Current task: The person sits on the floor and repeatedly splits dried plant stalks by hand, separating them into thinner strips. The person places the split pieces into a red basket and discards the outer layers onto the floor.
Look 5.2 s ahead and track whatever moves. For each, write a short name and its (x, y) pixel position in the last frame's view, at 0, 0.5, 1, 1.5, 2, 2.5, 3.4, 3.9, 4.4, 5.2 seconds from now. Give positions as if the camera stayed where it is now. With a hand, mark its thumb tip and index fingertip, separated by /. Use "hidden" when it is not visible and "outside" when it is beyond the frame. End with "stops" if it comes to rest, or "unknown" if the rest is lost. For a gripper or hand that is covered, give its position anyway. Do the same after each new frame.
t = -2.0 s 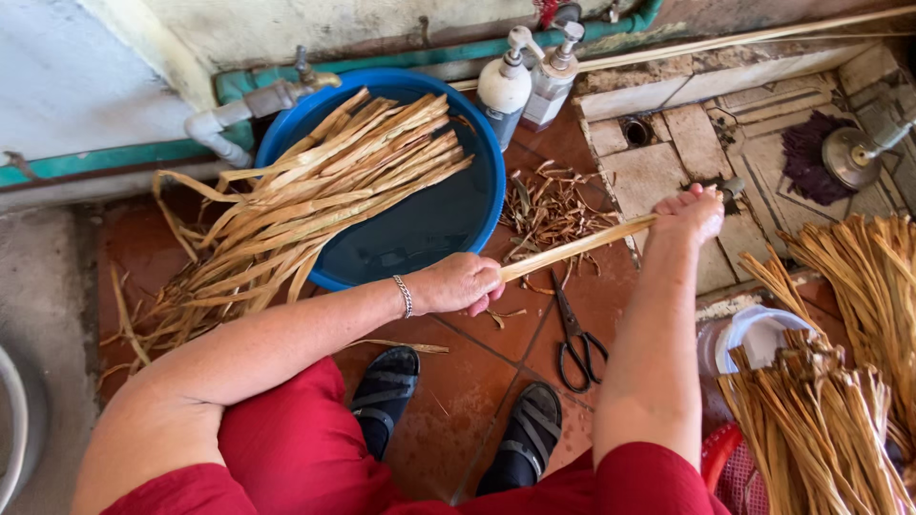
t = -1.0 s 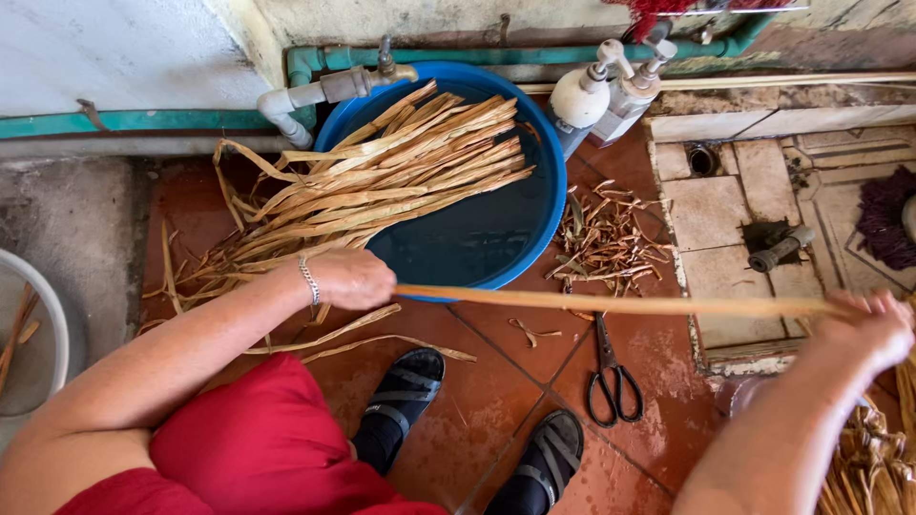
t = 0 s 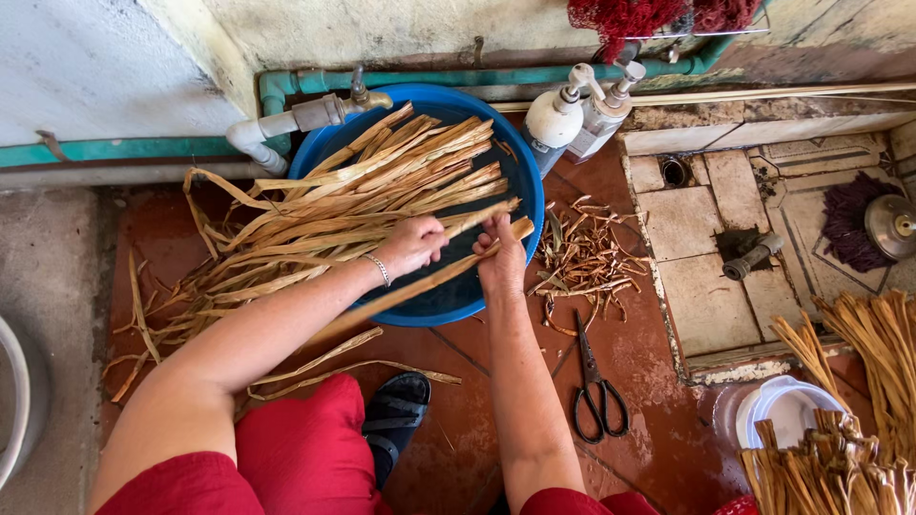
bunch of dried stalks: (437, 278) (470, 285) (552, 260) (585, 286) (584, 254) (506, 286) (560, 248) (565, 264) (616, 294) (684, 323)
dried stalk: (465, 222) (450, 252) hidden hidden hidden hidden hidden hidden hidden hidden
dried stalk: hidden (436, 221) (436, 221) (436, 221) (436, 221) (471, 217) (439, 237) hidden hidden hidden
left hand: (448, 235)/(446, 244) (513, 239)/(513, 243) (505, 279)/(483, 279) (456, 305)/(440, 304) (387, 262)/(394, 248) (460, 222)/(458, 223) (539, 247)/(523, 260) (515, 288)/(499, 291) (490, 317)/(479, 320) (426, 318)/(422, 319)
right hand: (511, 206)/(501, 205) (534, 216)/(521, 216) (627, 229)/(620, 229) (732, 268)/(728, 261) (691, 223)/(681, 217) (531, 228)/(530, 229) (556, 215)/(542, 213) (650, 234)/(642, 231) (762, 281)/(758, 274) outside/(904, 318)

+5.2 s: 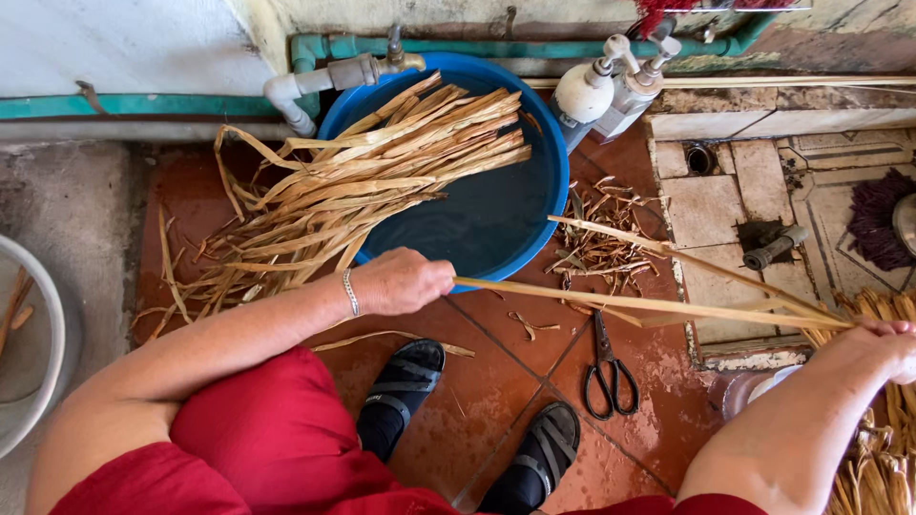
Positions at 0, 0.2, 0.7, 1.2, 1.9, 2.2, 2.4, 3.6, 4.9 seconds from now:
bunch of dried stalks: (701, 305) (693, 251) (565, 238) (549, 239) (577, 233) (584, 236) (603, 247) (588, 248) (592, 267)
dried stalk: hidden (457, 174) (455, 173) (525, 201) (546, 223) (534, 229) (546, 234) (558, 220) (543, 213)
left hand: (443, 287)/(439, 288) (407, 258)/(392, 253) (415, 197)/(415, 194) (529, 206)/(528, 214) (526, 227)/(515, 250) (504, 232)/(491, 253) (487, 238)/(475, 256) (549, 230)/(542, 230) (531, 228)/(540, 232)
right hand: outside (908, 248)/(885, 243) (613, 184)/(596, 189) (553, 195)/(550, 196) (634, 190)/(613, 195) (648, 198)/(631, 202) (681, 208)/(663, 208) (603, 207)/(596, 208) (591, 216)/(583, 216)

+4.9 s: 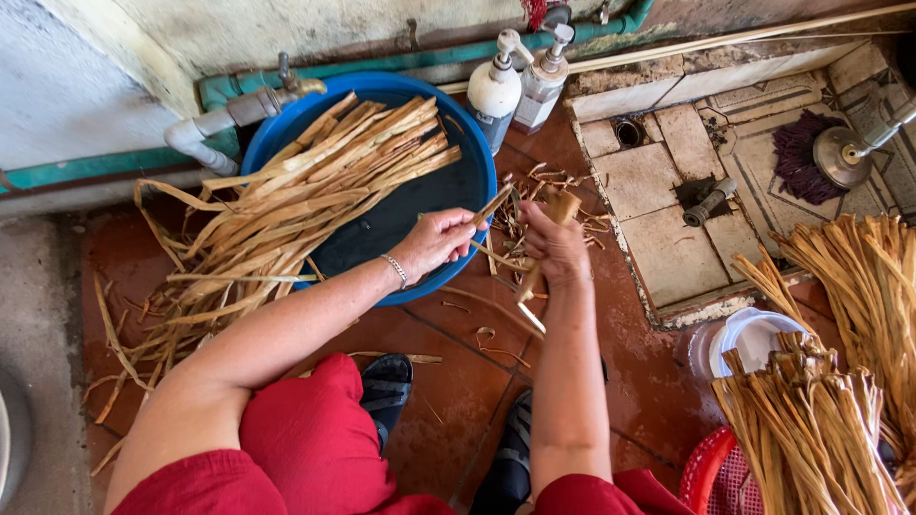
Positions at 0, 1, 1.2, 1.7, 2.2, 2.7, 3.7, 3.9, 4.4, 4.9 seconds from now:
bunch of dried stalks: (541, 255) (566, 237) (547, 232) (489, 241) (492, 227) (516, 225) (599, 255) (614, 256) (649, 281) (601, 194)
dried stalk: (484, 212) (462, 257) hidden hidden hidden hidden hidden hidden hidden hidden
dried stalk: hidden hidden (413, 178) (426, 186) (462, 206) hidden hidden hidden hidden hidden
left hand: (476, 228)/(486, 231) (393, 276)/(391, 280) (376, 227)/(369, 235) (399, 192)/(396, 195) (469, 218)/(462, 225) (505, 223)/(493, 247) (466, 288)/(448, 291) (445, 287)/(428, 296) (380, 284)/(374, 287) (382, 274)/(371, 269)
right hand: (530, 207)/(524, 208) (646, 197)/(636, 201) (596, 179)/(584, 186) (494, 197)/(480, 203) (481, 196)/(482, 197) (534, 197)/(520, 200) (742, 234)/(734, 225) (790, 243)/(777, 228) outside/(874, 251) (703, 151)/(677, 159)

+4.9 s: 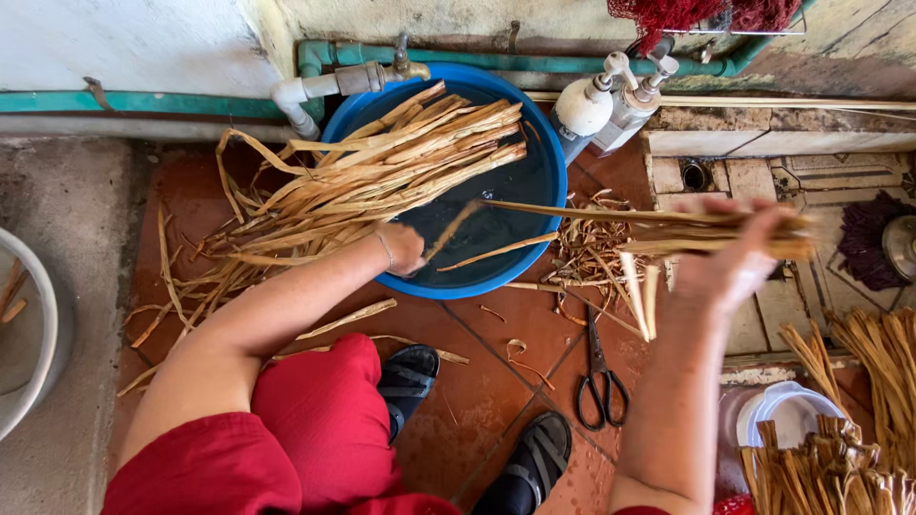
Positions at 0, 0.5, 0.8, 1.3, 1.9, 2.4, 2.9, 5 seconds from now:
bunch of dried stalks: (666, 232) (539, 267) (531, 251) (535, 244) (521, 244) (524, 245) (595, 251) hidden
dried stalk: hidden (470, 172) (493, 211) (518, 219) hidden hidden hidden hidden
left hand: (421, 261)/(410, 254) (437, 186)/(437, 184) (474, 223)/(467, 223) (507, 227)/(508, 214) (527, 216)/(527, 226) (534, 227)/(513, 236) (530, 272)/(521, 272) (407, 249)/(406, 251)
right hand: (786, 213)/(756, 214) (558, 211)/(548, 212) (550, 207)/(536, 209) (551, 205)/(549, 203) (539, 200)/(526, 188) (565, 200)/(552, 196) (682, 227)/(675, 226) unknown

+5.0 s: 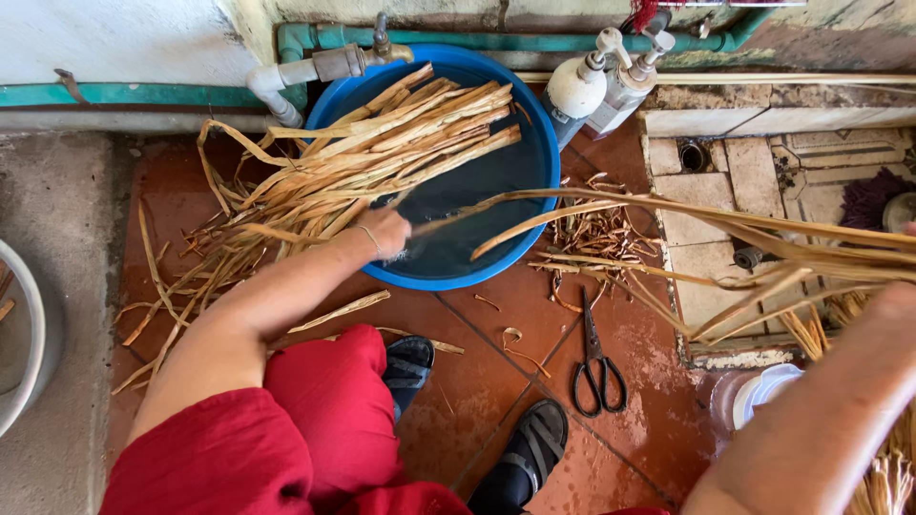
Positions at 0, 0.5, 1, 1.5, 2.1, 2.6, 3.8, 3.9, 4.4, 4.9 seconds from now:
bunch of dried stalks: hidden (592, 248) (550, 238) (536, 231) (566, 214) (649, 262) (587, 252) (577, 252) (561, 239) (540, 239)
dried stalk: (458, 157) (468, 162) (508, 203) hidden hidden hidden hidden hidden hidden hidden
dried stalk: hidden hidden hidden hidden hidden hidden (456, 130) (477, 121) (531, 207) hidden
left hand: (400, 238)/(399, 240) (436, 178)/(432, 170) (476, 228)/(470, 216) (544, 189)/(535, 200) (553, 217)/(537, 238) (514, 262)/(497, 282) (420, 156)/(420, 149) (435, 154)/(437, 149) (510, 222)/(510, 220) (546, 206)/(537, 232)

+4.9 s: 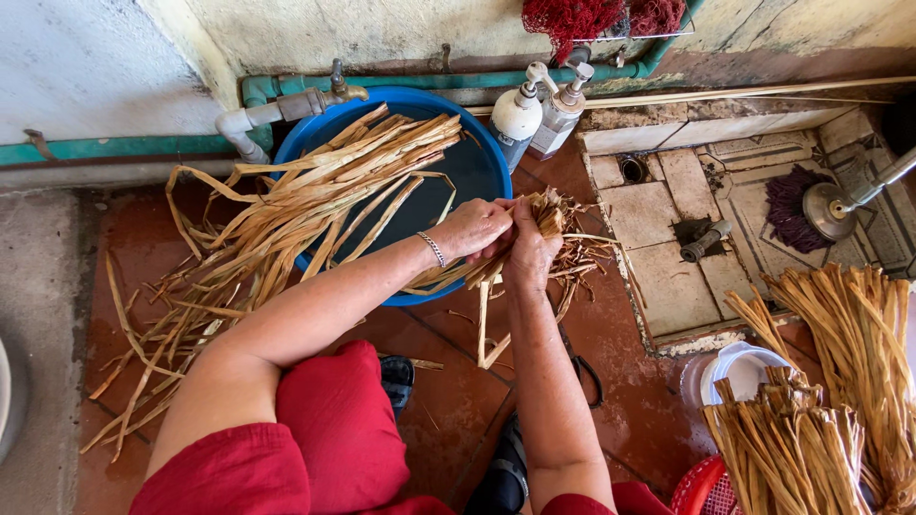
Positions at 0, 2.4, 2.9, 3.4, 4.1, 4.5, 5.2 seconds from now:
bunch of dried stalks: (504, 250) hidden (705, 120) (589, 102) (423, 263) (468, 229) (583, 107)
left hand: (506, 220)/(501, 245) (427, 270)/(429, 205) (644, 265)/(671, 186) (414, 183)/(399, 163) (375, 283)/(375, 283) (373, 261)/(368, 257) (578, 142)/(567, 134)

